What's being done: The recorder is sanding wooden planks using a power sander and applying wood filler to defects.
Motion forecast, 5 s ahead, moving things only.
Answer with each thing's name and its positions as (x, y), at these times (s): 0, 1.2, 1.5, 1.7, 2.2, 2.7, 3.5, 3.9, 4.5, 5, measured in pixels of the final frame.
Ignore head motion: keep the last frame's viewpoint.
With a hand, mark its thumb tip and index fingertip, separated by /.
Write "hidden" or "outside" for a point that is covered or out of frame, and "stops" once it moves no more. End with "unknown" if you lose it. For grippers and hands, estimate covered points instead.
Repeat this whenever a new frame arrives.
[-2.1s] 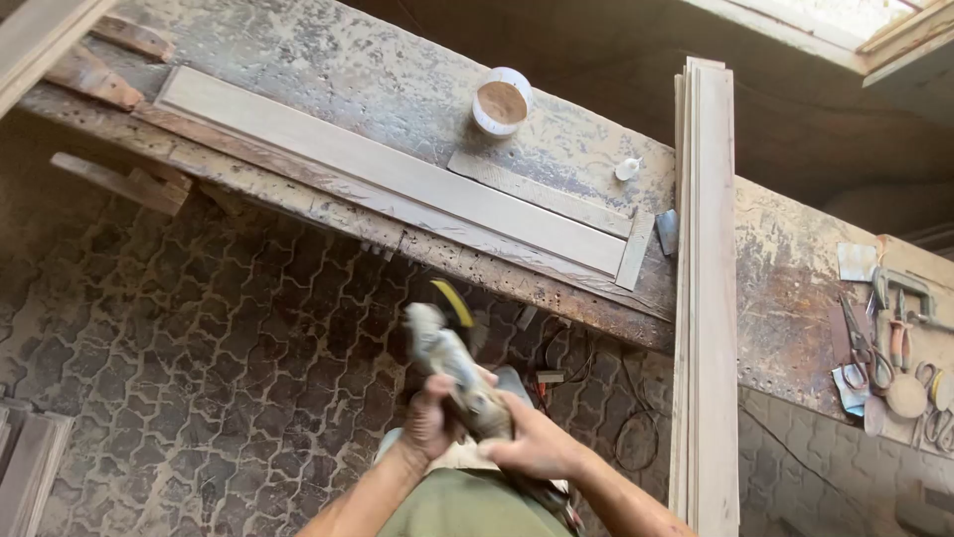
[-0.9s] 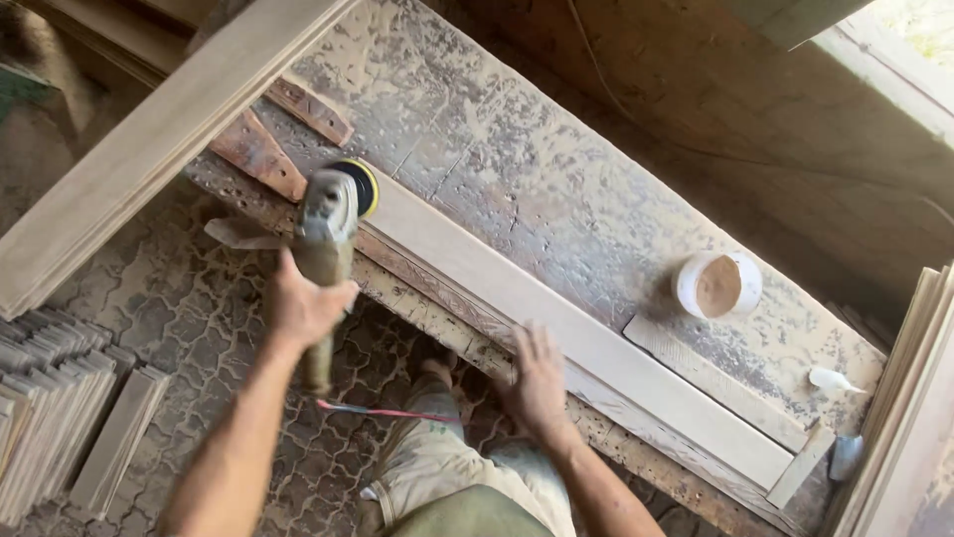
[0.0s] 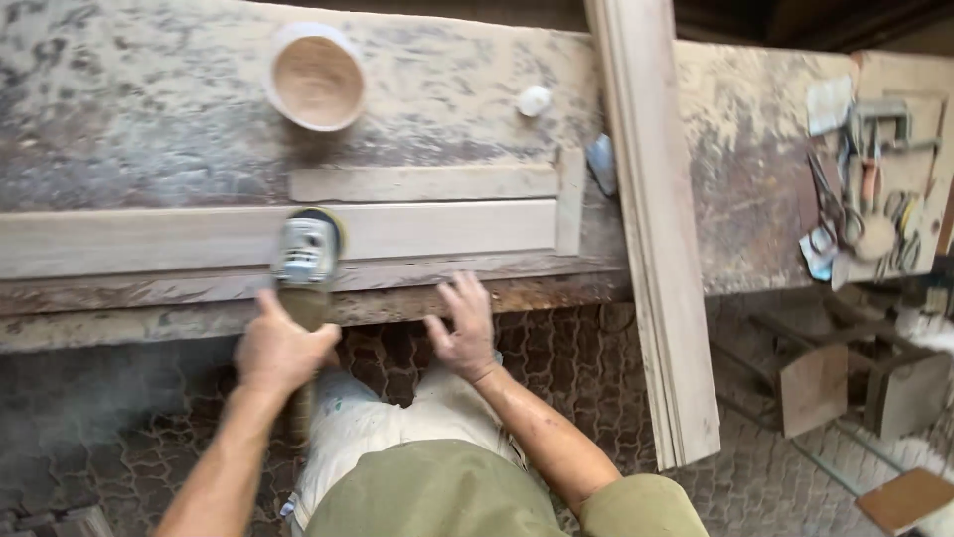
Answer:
power sander with yellow disc: (306, 303) (421, 296) (555, 280) (493, 289) (566, 290) (360, 321) (132, 328) outside (386, 308) outside
left hand: (331, 333)/(278, 303) (451, 323)/(395, 292) (571, 305)/(534, 272) (520, 316)/(471, 283) (574, 322)/(539, 279) (392, 343)/(343, 324) (146, 366)/(98, 341) outside (382, 354)/(356, 312) outside
right hand: (426, 315)/(437, 284) (551, 295)/(598, 256) (555, 297)/(602, 257) (557, 297)/(601, 259) (562, 295)/(604, 255) (569, 299)/(613, 262) (450, 275)/(490, 233) (451, 276)/(486, 233) (454, 273)/(485, 237) (452, 281)/(487, 247)

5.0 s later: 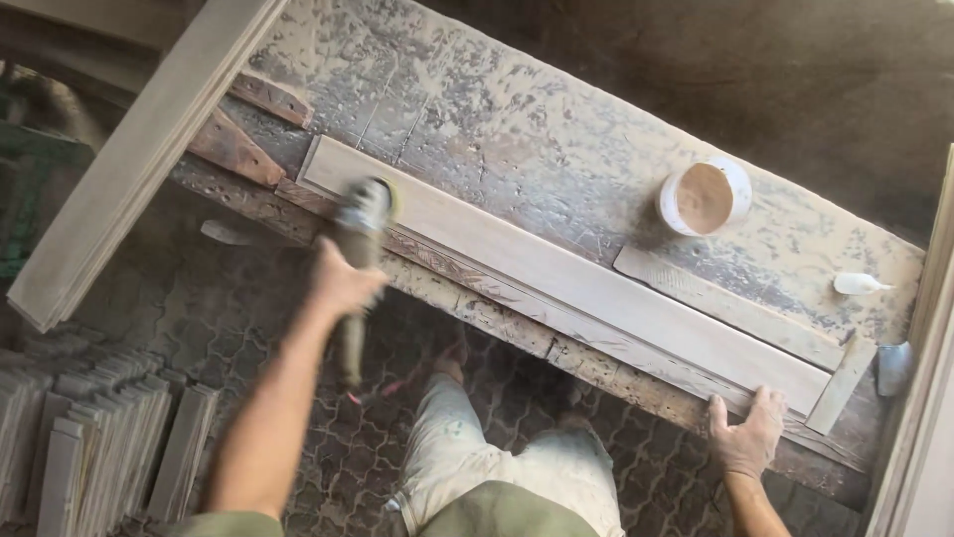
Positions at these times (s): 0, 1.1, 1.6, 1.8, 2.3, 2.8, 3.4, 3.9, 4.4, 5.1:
power sander with yellow disc: (358, 257) (753, 397) (324, 234) (393, 256) (843, 411) (627, 325) (427, 285) (911, 528) outside outside
left hand: (376, 279)/(334, 249) (706, 415)/(696, 370) (350, 251)/(304, 228) (414, 278)/(355, 244) (808, 445)/(776, 391) (609, 363)/(585, 315) (444, 305)/(404, 283) (846, 524)/(832, 478) outside outside/(504, 533)
right hand: (716, 400)/(767, 390) (758, 425)/(815, 416) (728, 402)/(794, 391) (735, 405)/(804, 393) (801, 452)/(866, 454) (763, 442)/(811, 433) (686, 406)/(715, 385) outside/(741, 526) outside outside

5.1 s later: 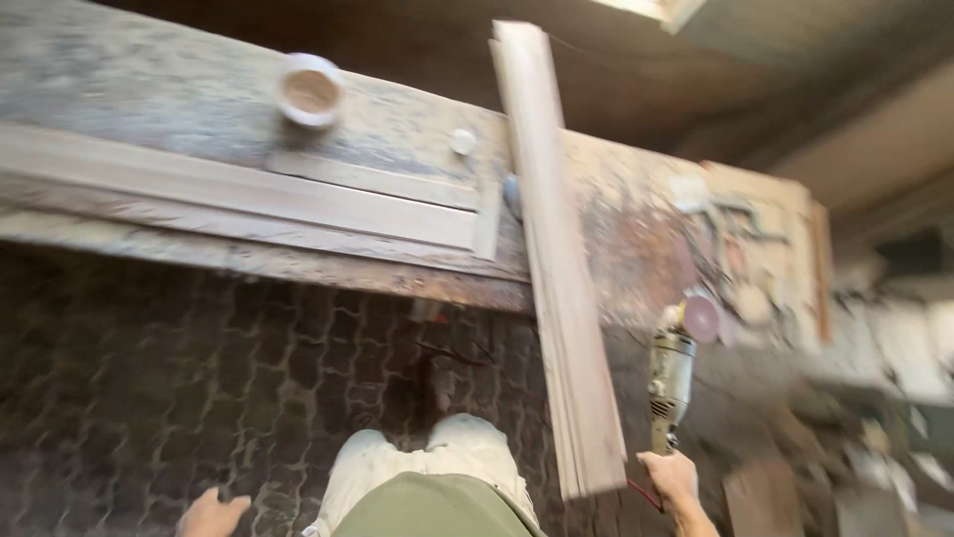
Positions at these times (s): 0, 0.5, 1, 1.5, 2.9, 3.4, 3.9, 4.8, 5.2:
power sander with yellow disc: (671, 373) (615, 310) stops
pale wooden plank: (231, 191) (231, 191) (231, 191) (118, 247) outside hidden hidden hidden hidden
pinkish wooden plank: (563, 254) (563, 254) (563, 254) (563, 254) (563, 254) (563, 254) (563, 254) (538, 286) (529, 283)
left hand: (249, 498)/(229, 501) (305, 533)/outside (86, 536)/outside (71, 526)/outside outside unknown

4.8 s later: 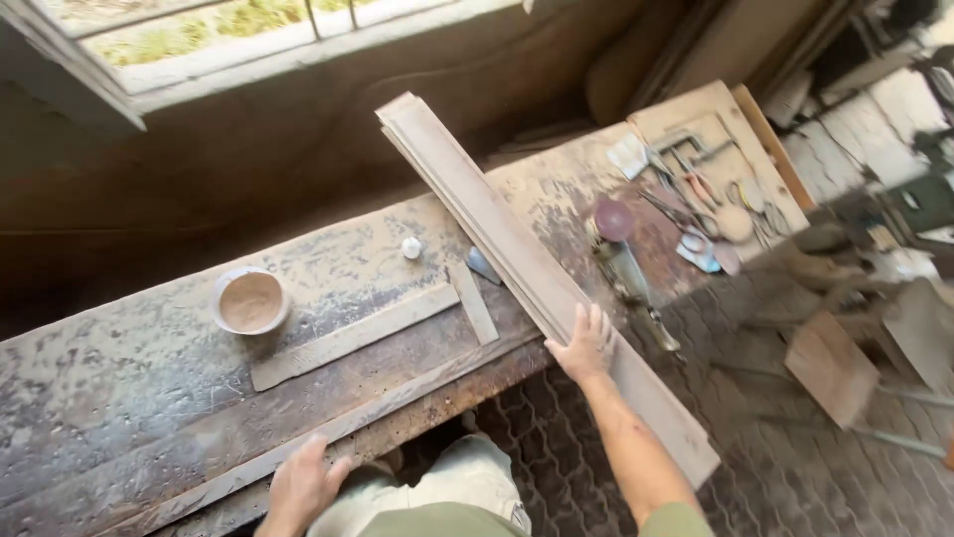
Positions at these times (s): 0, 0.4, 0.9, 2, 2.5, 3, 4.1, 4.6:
pinkish wooden plank: (540, 276) (547, 263) (374, 332) (131, 526) (148, 521) (253, 477) stops
small white glue bottle: (411, 248) (411, 248) (411, 248) (411, 248) (411, 248) (411, 248) (256, 513) outside
left hand: (344, 462)/(322, 458) outside/(407, 522) (418, 464)/(413, 468) outside outside (240, 470)/(220, 471) outside outside
right hand: (547, 343)/(583, 304) (558, 328)/(575, 275) (545, 410)/(529, 351) (291, 471)/(242, 455) (273, 464)/(250, 440) (406, 279)/(424, 250) (212, 337)/(211, 329) (205, 293)/(212, 298)

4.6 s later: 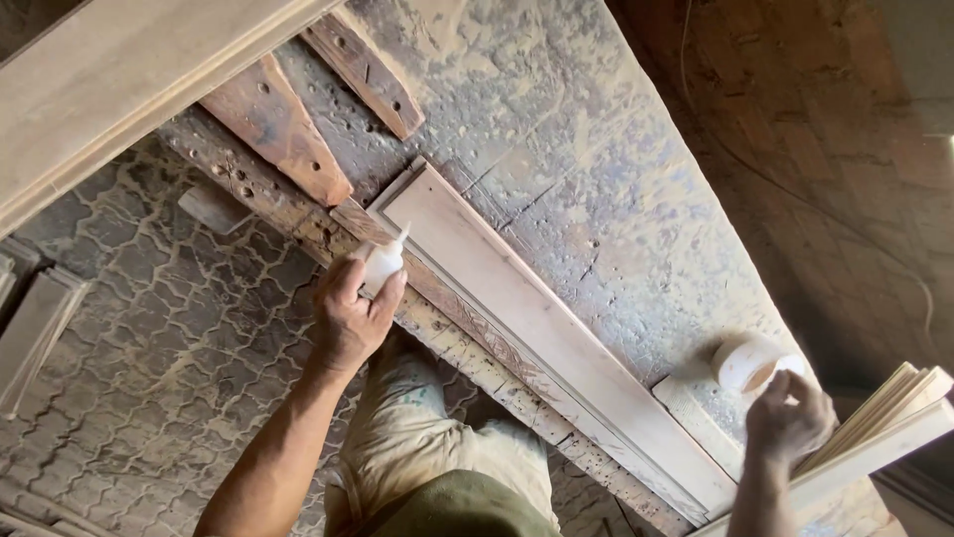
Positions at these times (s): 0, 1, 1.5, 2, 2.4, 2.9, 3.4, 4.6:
small white glue bottle: (383, 265) (410, 251) (379, 282) (365, 280) (314, 245) (387, 265) (418, 290) (445, 328)
left hand: (401, 270)/(378, 251) (397, 215)/(386, 225) (369, 246)/(357, 246) (362, 245)/(353, 240) (345, 230)/(332, 215) (433, 257)/(420, 262) (476, 292)/(465, 300) (530, 352)/(520, 357)
right hand: (787, 373)/(780, 380) (442, 232)/(446, 234) (411, 203)/(421, 166) (370, 239)/(419, 171) (350, 222)/(392, 143) (549, 422)/(612, 389) (547, 423)/(608, 392) (543, 422)/(599, 394)

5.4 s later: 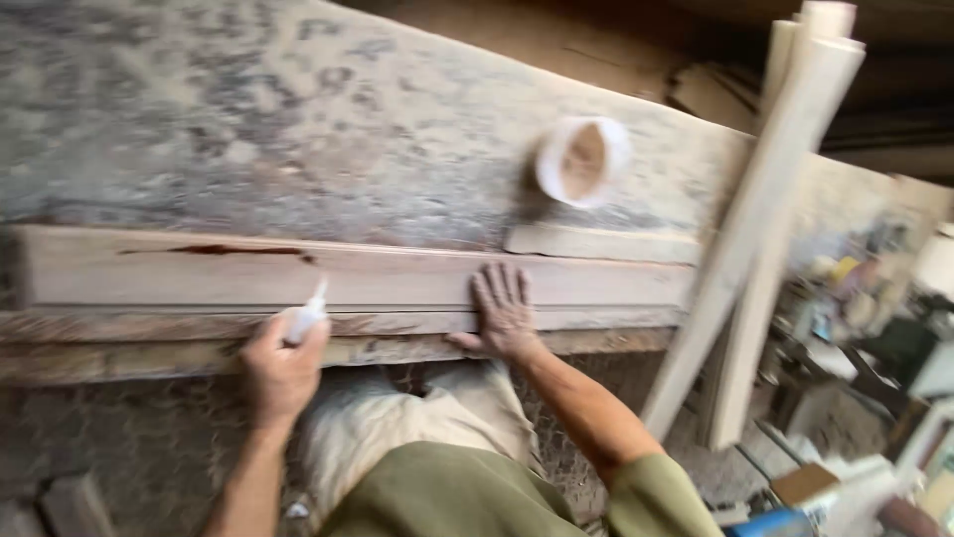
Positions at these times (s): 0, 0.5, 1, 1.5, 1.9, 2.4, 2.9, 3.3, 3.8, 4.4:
small white glue bottle: (306, 319) (390, 338) (455, 382) (589, 336) (677, 316) (672, 318) (672, 339) (663, 336) (725, 343) (708, 351)
blue-white sandpaper piece: hidden (817, 323) (817, 323) (817, 323) (817, 323) (817, 323) (817, 323) (817, 323) (831, 320) (791, 331)
left hand: (321, 326)/(307, 320) (396, 353)/(383, 329) (467, 397)/(449, 371) (598, 349)/(589, 327) (688, 321)/(669, 323) (681, 323)/(670, 314) (677, 350)/(668, 328) (668, 349)/(659, 328) (728, 356)/(723, 333) (714, 362)/(709, 344)
right hand: (450, 340)/(474, 276) (573, 251)/(561, 256) (572, 132)/(577, 140) (596, 346)/(593, 344) (701, 340)/(701, 340) (702, 323)/(701, 322) (780, 334)/(776, 340) (817, 331)/(831, 327) (846, 335)/(855, 324) (802, 332)/(804, 324)

